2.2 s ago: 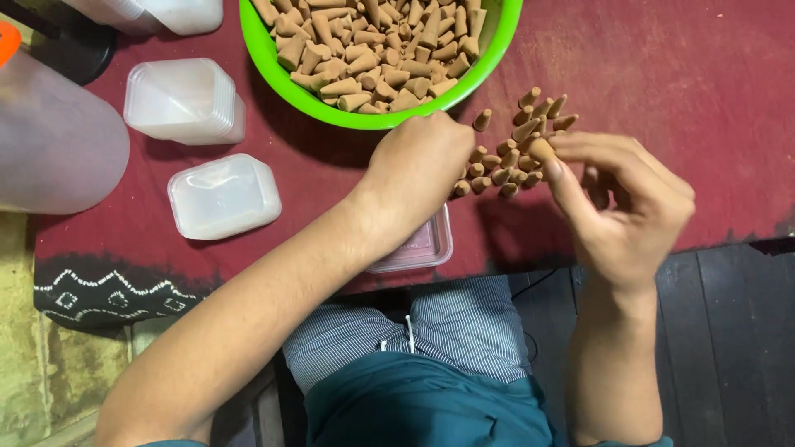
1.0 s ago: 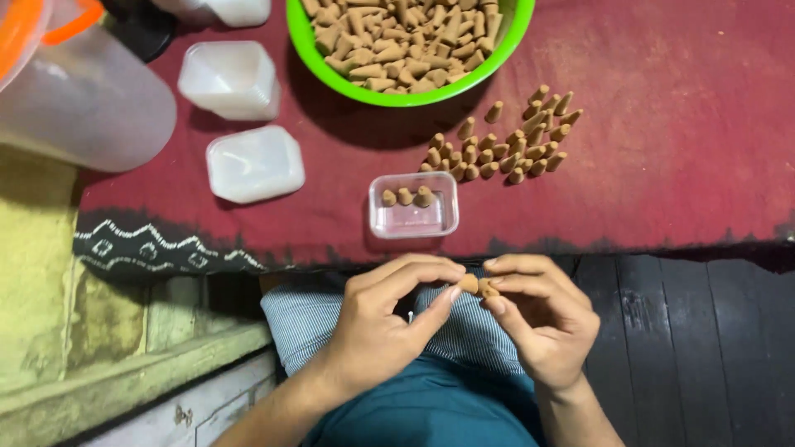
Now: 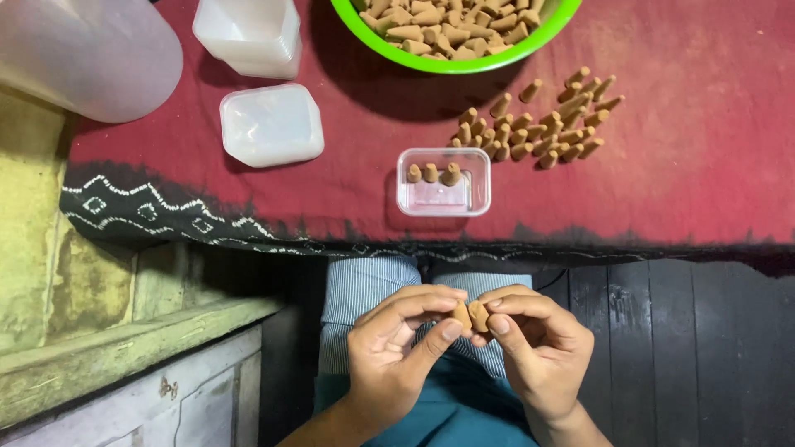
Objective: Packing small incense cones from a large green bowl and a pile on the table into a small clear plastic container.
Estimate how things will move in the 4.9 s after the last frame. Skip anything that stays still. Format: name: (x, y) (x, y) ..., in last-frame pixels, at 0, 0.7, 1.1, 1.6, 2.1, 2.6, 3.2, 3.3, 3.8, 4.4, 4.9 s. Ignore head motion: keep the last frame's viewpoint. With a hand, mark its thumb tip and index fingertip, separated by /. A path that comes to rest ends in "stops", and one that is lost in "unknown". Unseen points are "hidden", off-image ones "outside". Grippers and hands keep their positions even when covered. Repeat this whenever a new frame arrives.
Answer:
brown incense cone: (478, 315) (472, 274) (465, 274) (467, 266) (464, 274) (464, 268) (497, 215) (486, 197) (479, 183) (472, 168) (469, 168)
brown incense cone: (461, 315) (452, 265) (442, 260) (443, 252) (442, 264) (443, 255) (417, 184) (426, 177) hidden hidden hidden
left hand: (454, 323)/(454, 307) (448, 260)/(447, 230) (435, 246)/(431, 228) (445, 251)/(426, 210) (451, 266)/(436, 230) (444, 249)/(438, 225) (414, 166)/(412, 149) (419, 158)/(426, 154) (423, 154)/(428, 155) (424, 160)/(424, 156) (416, 167)/(412, 169)
right hand: (494, 322)/(491, 311) (478, 266)/(483, 255) (454, 277)/(467, 250) (469, 262)/(465, 244) (457, 275)/(466, 248) (452, 270)/(469, 244) (482, 210)/(499, 200) (473, 190)/(488, 181) (469, 155)/(468, 155) (471, 154)/(468, 159) (528, 174)/(532, 166)

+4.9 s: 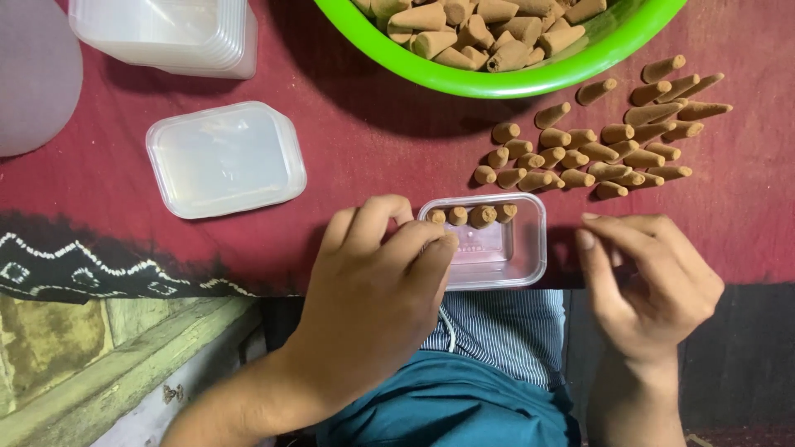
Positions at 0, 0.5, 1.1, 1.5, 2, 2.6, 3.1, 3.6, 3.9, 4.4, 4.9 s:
left hand: (439, 245)/(435, 253) (461, 245)/(468, 247) (451, 210)/(451, 217) (402, 213)/(405, 216) (433, 304)/(427, 206) (453, 304)/(449, 205) (437, 280)/(451, 197) (436, 280)/(446, 196) (436, 282)/(449, 197) (439, 280)/(450, 197) (452, 334)/(441, 185)
right hand: (583, 227)/(591, 221) (600, 219)/(602, 214) (600, 221)/(603, 217) (598, 222)/(597, 218) (595, 223)/(593, 218) (594, 224)/(591, 221) (601, 223)/(597, 220) (607, 222)/(604, 221) (600, 224)/(597, 222) (578, 224)/(576, 218) (576, 223)/(590, 205)

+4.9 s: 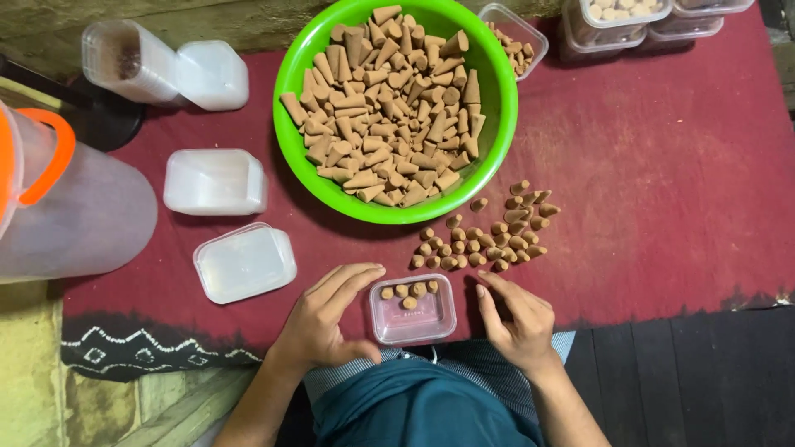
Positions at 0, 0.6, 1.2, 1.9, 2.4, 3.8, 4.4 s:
brown incense cone: (476, 260) (476, 260) (476, 260) (476, 260) (477, 261) (471, 286) (437, 295)
left hand: (382, 363)/(380, 273) (439, 253)/(452, 250) (439, 253)/(445, 251) (444, 249)/(450, 252) (442, 247)/(448, 254) (402, 309)/(414, 294) (418, 299)/(419, 305)
right hand: (479, 288)/(484, 276) (483, 280)/(481, 256) (478, 276)/(480, 264) (477, 275)/(477, 262) (477, 275)/(479, 263) (479, 298)/(486, 294) (441, 307)/(439, 290)

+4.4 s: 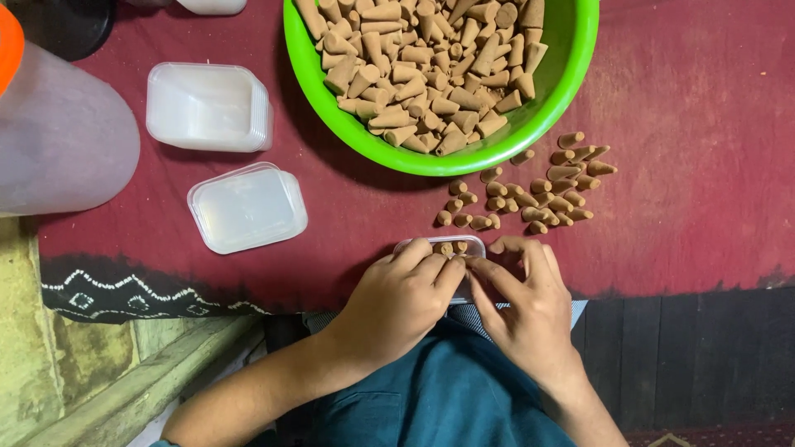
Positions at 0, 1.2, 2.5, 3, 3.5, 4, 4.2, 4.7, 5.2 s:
brown incense cone: (514, 190) (514, 190) hidden (510, 210) hidden hidden hidden (413, 263) (413, 263)
brown incense cone: (511, 205) (511, 205) (529, 245) (539, 260) (468, 284) (479, 285) (471, 283) (451, 282) (405, 269)
left hand: (452, 265)/(451, 272) (436, 247)/(430, 248) (496, 205)/(505, 197) (500, 227)/(520, 212) (420, 278)/(425, 268) (405, 282)/(415, 260) (407, 273)/(412, 271) (405, 263)/(401, 258) (378, 264)/(391, 242)
right hand: (472, 274)/(471, 255) (524, 254)/(531, 241) (540, 258)/(541, 253) (551, 269)/(553, 266) (477, 297)/(488, 287) (488, 296)/(498, 286) (479, 295)/(488, 283) (460, 299)/(462, 283) (414, 285)/(411, 272)

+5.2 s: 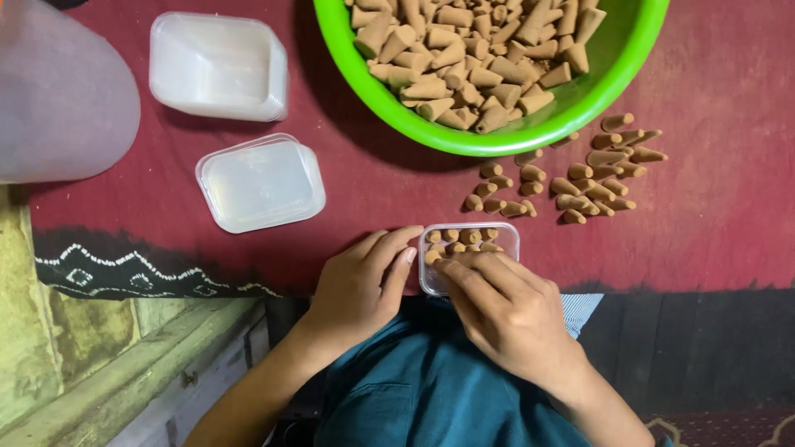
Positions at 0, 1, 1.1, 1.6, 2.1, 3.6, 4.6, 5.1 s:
left hand: (407, 252)/(420, 228) (429, 259)/(428, 249) (430, 251)/(424, 253) (427, 246)/(429, 234) (411, 247)/(415, 238) (472, 271)/(471, 249) (422, 243)/(427, 207) (410, 224)/(417, 209)
right hand: (447, 277)/(446, 263) (469, 267)/(451, 251) (478, 260)/(448, 248) (467, 263)/(459, 260) (523, 261)/(515, 247) (654, 284)/(659, 281) (598, 232)/(618, 216) (593, 227)/(616, 210)

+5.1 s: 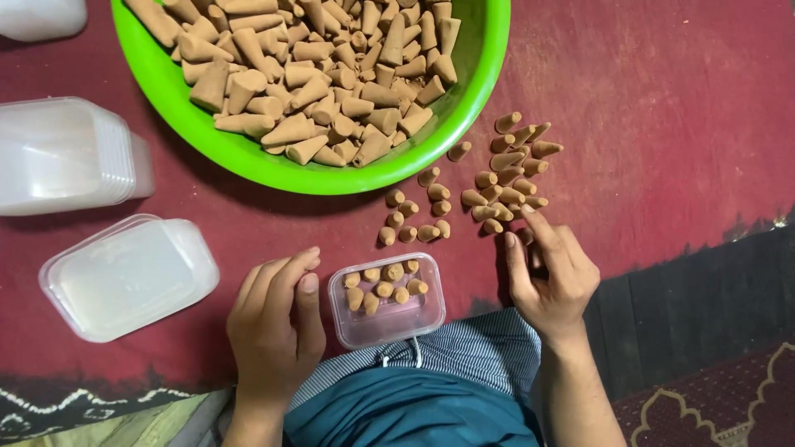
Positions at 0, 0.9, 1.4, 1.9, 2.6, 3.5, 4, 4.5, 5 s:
brown incense cone: (534, 166) (534, 166) (534, 166) (534, 166) (534, 166) (541, 166) (385, 325) (375, 312) (373, 314)
right hand: (513, 231)/(526, 210) (514, 193)/(519, 173) (482, 170)/(499, 178) (511, 221)/(501, 205) (607, 171)/(613, 181) (544, 177)/(555, 167) (403, 339)/(405, 321) (411, 311)/(384, 308) (388, 323)/(374, 293)

